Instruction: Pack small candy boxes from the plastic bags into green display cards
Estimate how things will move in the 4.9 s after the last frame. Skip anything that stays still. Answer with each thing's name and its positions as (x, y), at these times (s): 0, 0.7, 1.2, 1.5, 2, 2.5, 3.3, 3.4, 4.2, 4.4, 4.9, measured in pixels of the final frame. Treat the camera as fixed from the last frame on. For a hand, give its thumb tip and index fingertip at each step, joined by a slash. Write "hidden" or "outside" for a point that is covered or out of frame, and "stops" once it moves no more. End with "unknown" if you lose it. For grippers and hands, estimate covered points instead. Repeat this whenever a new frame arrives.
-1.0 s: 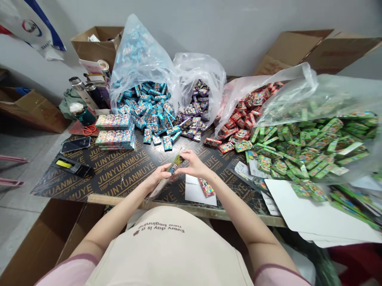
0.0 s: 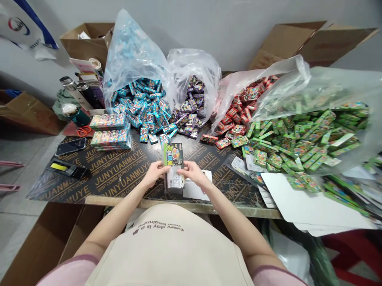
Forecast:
green printed display sleeve: (174, 167) (177, 177) (175, 181) (176, 182) (175, 184) (152, 167) (140, 168) (140, 169) (146, 172) stops
blue candy box: hidden hidden hidden hidden hidden (165, 139) (167, 158) (165, 163) hidden hidden hidden
left hand: (171, 167)/(169, 169) (172, 168)/(172, 164) (173, 162)/(173, 160) (175, 165)/(175, 164) (175, 169)/(174, 170) (135, 158)/(133, 158) (154, 174)/(154, 153) (155, 174)/(155, 152) (158, 179)/(164, 168) (164, 178)/(169, 163) (159, 184)/(165, 161)
right hand: (176, 173)/(175, 169) (182, 162)/(180, 160) (182, 162)/(181, 159) (185, 164)/(182, 163) (184, 170)/(180, 168) (165, 148)/(159, 135) (169, 167)/(167, 150) (168, 170)/(165, 153) (193, 137)/(196, 130) (191, 138)/(194, 131) (193, 141)/(192, 134)

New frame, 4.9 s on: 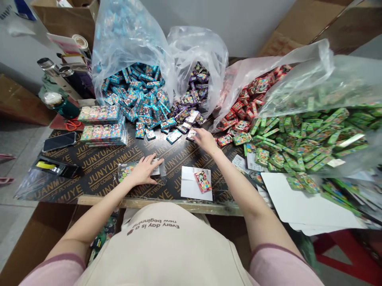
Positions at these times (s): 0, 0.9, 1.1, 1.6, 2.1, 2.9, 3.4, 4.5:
green printed display sleeve: (141, 170) (137, 168) (144, 168) (148, 168) (146, 169) (147, 166) (149, 166) (147, 169)
purple candy box: (193, 135) (185, 153) (174, 162) hidden hidden hidden hidden hidden
red candy box: (210, 138) (210, 138) (210, 138) (198, 145) (189, 151) (174, 161) (173, 166) hidden
green candy box: hidden hidden hidden hidden hidden hidden (244, 140) (170, 166)
left hand: (156, 183)/(163, 160) (154, 171)/(154, 146) (161, 173)/(161, 146) (163, 175)/(172, 158) (160, 178)/(167, 159) (161, 174)/(160, 147) (163, 173)/(171, 160) (175, 168)/(172, 170)
right hand: (193, 137)/(192, 129) (181, 161)/(182, 141) (173, 170)/(170, 148) (190, 151)/(196, 133) (195, 156)/(187, 144) (176, 169)/(170, 150) (227, 144)/(240, 135) (171, 181)/(171, 152)

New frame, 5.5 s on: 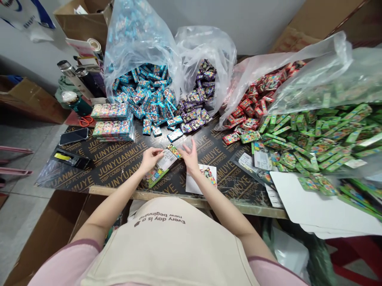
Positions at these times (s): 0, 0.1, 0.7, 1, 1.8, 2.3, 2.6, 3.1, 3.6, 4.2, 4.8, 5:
green printed display sleeve: (162, 166) (165, 167) (172, 172) (174, 173) (176, 175) (177, 175) (177, 175) (175, 177) (175, 176) (161, 166) (166, 171) (174, 174)
left hand: (164, 155)/(163, 150) (165, 154)/(164, 152) (165, 149)/(167, 154) (171, 150)/(171, 150) (177, 156)/(180, 156) (179, 156)/(180, 156) (178, 156)/(178, 156) (176, 156)/(176, 156) (180, 157)/(176, 157) (163, 175)/(169, 162) (173, 159)/(176, 152) (173, 158)/(174, 153)
right hand: (178, 149)/(188, 137) (182, 144)/(185, 140) (184, 147)/(185, 144) (183, 148)/(183, 149) (196, 153)/(192, 153) (199, 164)/(200, 166) (201, 161)/(204, 163) (177, 153)/(178, 143) (177, 155)/(177, 144) (204, 164)/(205, 164) (206, 163)/(205, 163) (197, 157)/(200, 153)

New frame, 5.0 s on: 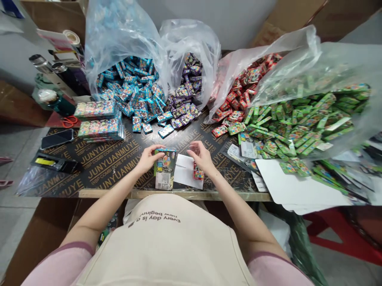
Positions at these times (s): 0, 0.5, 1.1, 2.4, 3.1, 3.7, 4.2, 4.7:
green printed display sleeve: (165, 169) (164, 171) (163, 171) (159, 165) (98, 125) stops
green printed display sleeve: (242, 159) (242, 159) (242, 159) (242, 159) (242, 159) (223, 144) (161, 156) (159, 167)
left hand: (164, 154)/(164, 148) (165, 153)/(165, 151) (162, 156)/(165, 157) (159, 162)/(158, 158) (118, 136)/(109, 121) (153, 144)/(154, 141) (161, 151)/(173, 148) (167, 165)/(172, 156)
right hand: (187, 151)/(190, 147) (170, 149)/(175, 140) (175, 147)/(178, 146) (172, 141)/(172, 138) (206, 150)/(206, 144) (228, 153)/(220, 148) (177, 152)/(173, 142) (167, 163)/(165, 145)

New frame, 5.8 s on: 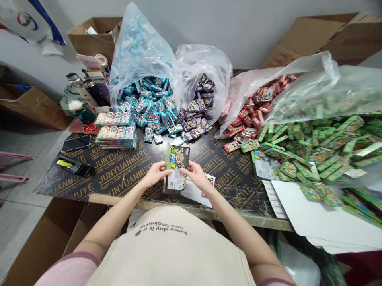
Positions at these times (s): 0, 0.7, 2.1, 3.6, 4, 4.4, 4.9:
green printed display sleeve: (177, 168) (179, 183) (178, 186) (142, 177) (138, 174) (141, 169) (154, 172)
blue candy box: (177, 141) (177, 141) (177, 141) (178, 157) (178, 157) (178, 158) (179, 173)
left hand: (173, 170)/(172, 167) (175, 163)/(176, 162) (174, 170)/(174, 169) (155, 184)/(161, 168) (153, 178)/(155, 162) (160, 173)/(156, 149) (169, 181)/(173, 155)
right hand: (178, 171)/(177, 165) (184, 162)/(184, 160) (186, 173)/(182, 173) (179, 149)/(178, 148) unknown

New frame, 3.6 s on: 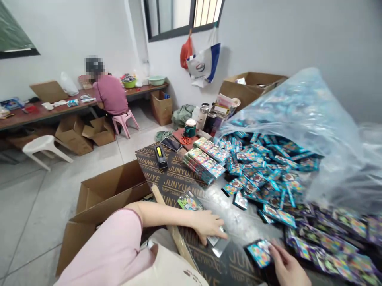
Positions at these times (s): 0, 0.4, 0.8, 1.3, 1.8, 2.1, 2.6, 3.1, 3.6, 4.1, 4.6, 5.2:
green printed display sleeve: (202, 222) (202, 216) (210, 218) (224, 238) (217, 232) (217, 230) (224, 235) (211, 226) (221, 230) (216, 231) (213, 230) (230, 246)
blue candy box: (260, 253) (268, 259) (279, 268) outside hidden hidden hidden hidden hidden hidden hidden hidden
purple candy box: hidden hidden hidden hidden (328, 263) (321, 260) (268, 277) (261, 271) (253, 259) hidden hidden hidden
left hand: (209, 245)/(227, 237) (212, 236)/(225, 223) (225, 243)/(244, 217) (232, 269)/(270, 255) (228, 262)/(263, 249) (238, 264)/(254, 241) (283, 282)/(257, 266) (217, 252)/(244, 234) (226, 254)/(252, 230) (220, 253)/(250, 263) (219, 253)/(245, 257) (240, 279)/(267, 244)

